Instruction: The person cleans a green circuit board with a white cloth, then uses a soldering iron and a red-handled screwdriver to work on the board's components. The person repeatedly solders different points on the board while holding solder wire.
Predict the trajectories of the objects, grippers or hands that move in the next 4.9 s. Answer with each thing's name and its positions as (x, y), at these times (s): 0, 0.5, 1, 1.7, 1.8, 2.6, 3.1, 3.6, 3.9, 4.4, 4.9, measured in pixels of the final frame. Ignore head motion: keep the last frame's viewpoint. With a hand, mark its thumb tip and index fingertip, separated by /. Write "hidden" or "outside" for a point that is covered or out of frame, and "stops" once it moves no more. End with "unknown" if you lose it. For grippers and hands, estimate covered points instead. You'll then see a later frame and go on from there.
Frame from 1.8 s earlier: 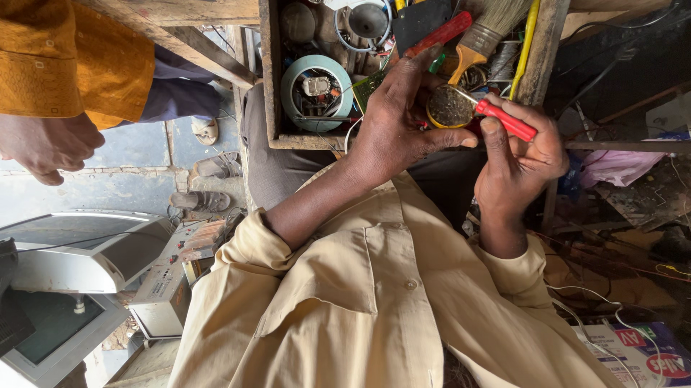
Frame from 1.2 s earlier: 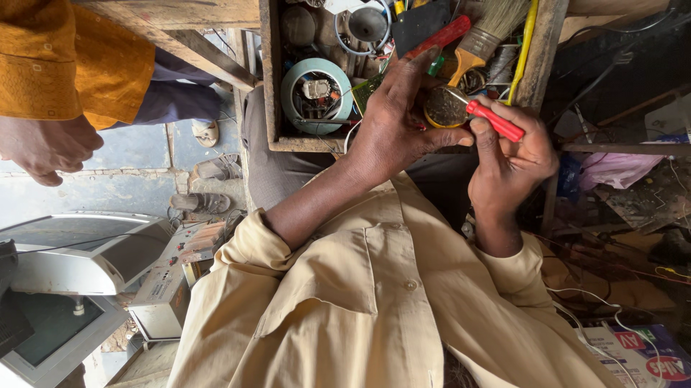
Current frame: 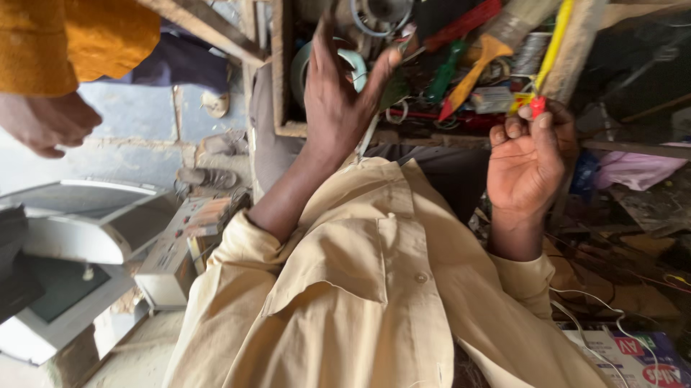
red-handled small screwdriver: (538, 106) (503, 114) (468, 140) (456, 143) (457, 145) (457, 137) (464, 132) (463, 137) (461, 139) (457, 132) (472, 125)
green circuit board: (391, 88) (379, 90) (403, 110) (404, 114) (404, 114) (408, 117) (410, 118) (410, 116) (410, 117) (412, 121) (419, 113)
left hand: (392, 60)/(328, 15) (381, 101)/(364, 60) (399, 127)/(400, 81) (400, 127)/(404, 84) (399, 127)/(404, 83) (402, 130)/(410, 87) stops
right hand: (545, 118)/(545, 109) (511, 123)/(508, 112) (464, 145)/(474, 129) (449, 147)/(456, 138) (454, 148)/(460, 138) (462, 142)/(463, 128) (467, 138)/(472, 123) (463, 140)/(469, 126) (460, 143)/(467, 130) (466, 135)/(465, 124) (480, 131)/(482, 115)

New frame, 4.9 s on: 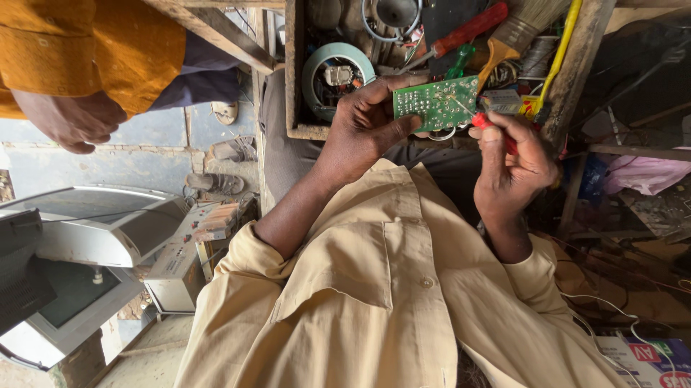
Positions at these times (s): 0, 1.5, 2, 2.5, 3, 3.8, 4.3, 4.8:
red-handled small screwdriver: (483, 122) outside outside outside outside outside outside outside
green circuit board: (435, 105) outside outside outside stops
left hand: (416, 122)/(424, 82) outside outside outside outside outside outside outside
right hand: (491, 128)/(493, 112) outside outside outside outside outside outside outside

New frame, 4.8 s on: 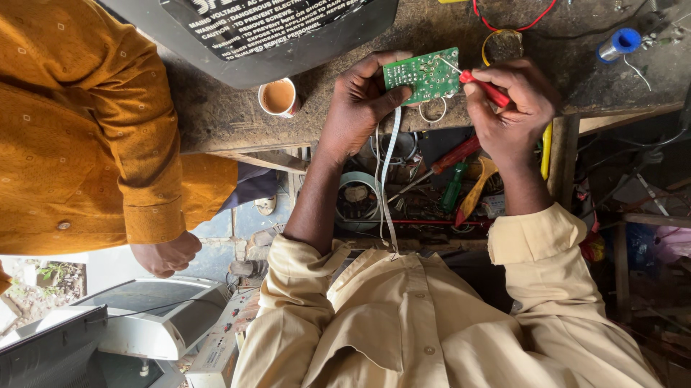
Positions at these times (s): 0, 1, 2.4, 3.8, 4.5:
right hand: (473, 81)/(478, 73) (489, 76)/(488, 71) (471, 87)/(475, 83) (478, 78)/(487, 73) (482, 86)/(486, 85)

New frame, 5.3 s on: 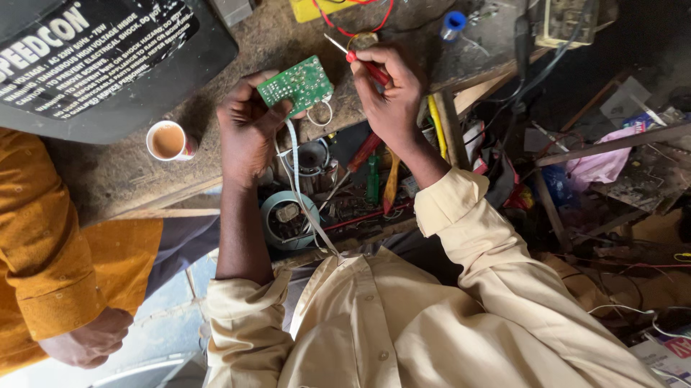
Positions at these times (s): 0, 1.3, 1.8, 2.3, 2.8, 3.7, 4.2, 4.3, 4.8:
red-handled small screwdriver: (362, 63) (403, 41) stops
green circuit board: (296, 87) (307, 92) (307, 94) (306, 96) (306, 96) (307, 96) (314, 97) stops
soldering iron with dark handle: (523, 27) (527, 48) (551, 107) (525, 146) (522, 145) (526, 130) (450, 110) (451, 110) (481, 84)
left hand: (289, 104)/(280, 77) (300, 107)/(290, 78) (300, 109)/(289, 82) (301, 109)/(292, 82) (302, 111)/(291, 82) (303, 114)/(291, 82) (307, 112)/(296, 80) stops
right hand: (354, 65)/(357, 56) (519, 79)/(535, 59) (569, 125)/(578, 115) (544, 161)/(558, 154) (539, 161)/(552, 155) (560, 148)/(571, 136) (496, 104)/(492, 118) (493, 100)/(488, 112) (524, 88)/(522, 101)

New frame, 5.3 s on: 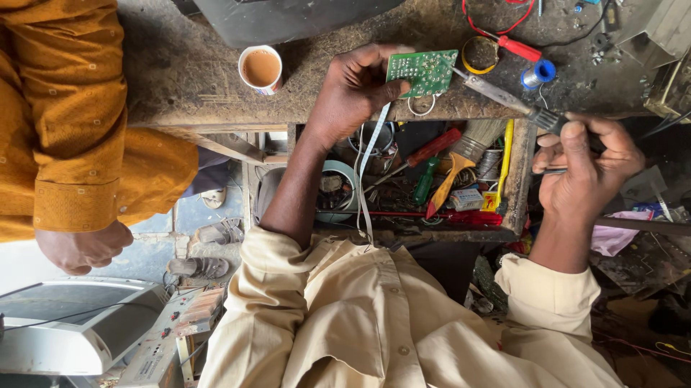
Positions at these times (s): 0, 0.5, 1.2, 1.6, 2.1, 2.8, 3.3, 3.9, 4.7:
green circuit board: (421, 73) (419, 65) (428, 62) (426, 63) (420, 56) (413, 56) (416, 56) stops
soldering iron with dark handle: (533, 114) (566, 136) (618, 198) (632, 212) (683, 99) (683, 46) (665, 44) (665, 40) (660, 39)
left hand: (407, 88)/(411, 53) (403, 80)/(405, 50) (429, 83)/(408, 31) (428, 80)/(415, 39) (431, 85)/(420, 27) (419, 87)/(402, 11) (420, 86)/(403, 12) (421, 86)/(408, 19) (421, 85)/(414, 21)
right hand: (573, 125)/(576, 128) (610, 159)/(612, 155) (653, 225)/(651, 226) (660, 239)/(661, 241) outside outside (687, 67)/outside (685, 65)/outside (688, 64)/outside

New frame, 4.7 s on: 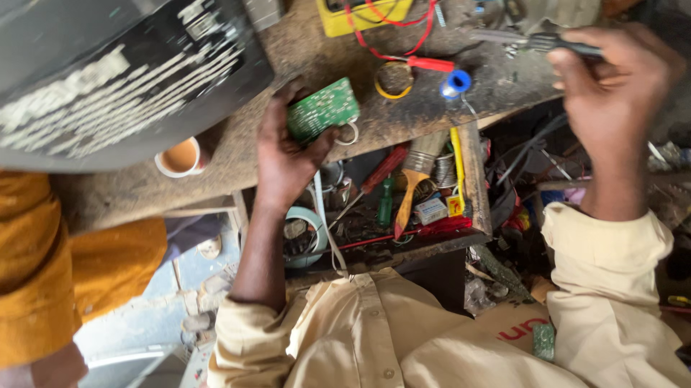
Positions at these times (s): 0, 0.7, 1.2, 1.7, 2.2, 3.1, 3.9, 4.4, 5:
soldering iron with dark handle: (533, 41) (485, 125) (436, 105) (434, 106) (428, 110) (423, 118) (426, 123) (429, 118) (440, 67)
left hand: (335, 133)/(304, 82) (338, 130)/(309, 93) (343, 131)/(317, 91) (347, 132)/(320, 91) (348, 137)/(317, 90) (341, 137)/(316, 88) (340, 136)/(314, 87) (338, 137)/(317, 89) (339, 139)/(323, 94)
right hand: (565, 58)/(573, 44) (530, 126)/(532, 130) (477, 106)/(478, 113) (472, 107)/(477, 113) (456, 120)/(464, 115) (453, 129)/(457, 123) (458, 133)/(459, 130) (463, 125)/(461, 125) (489, 68)/(477, 49)

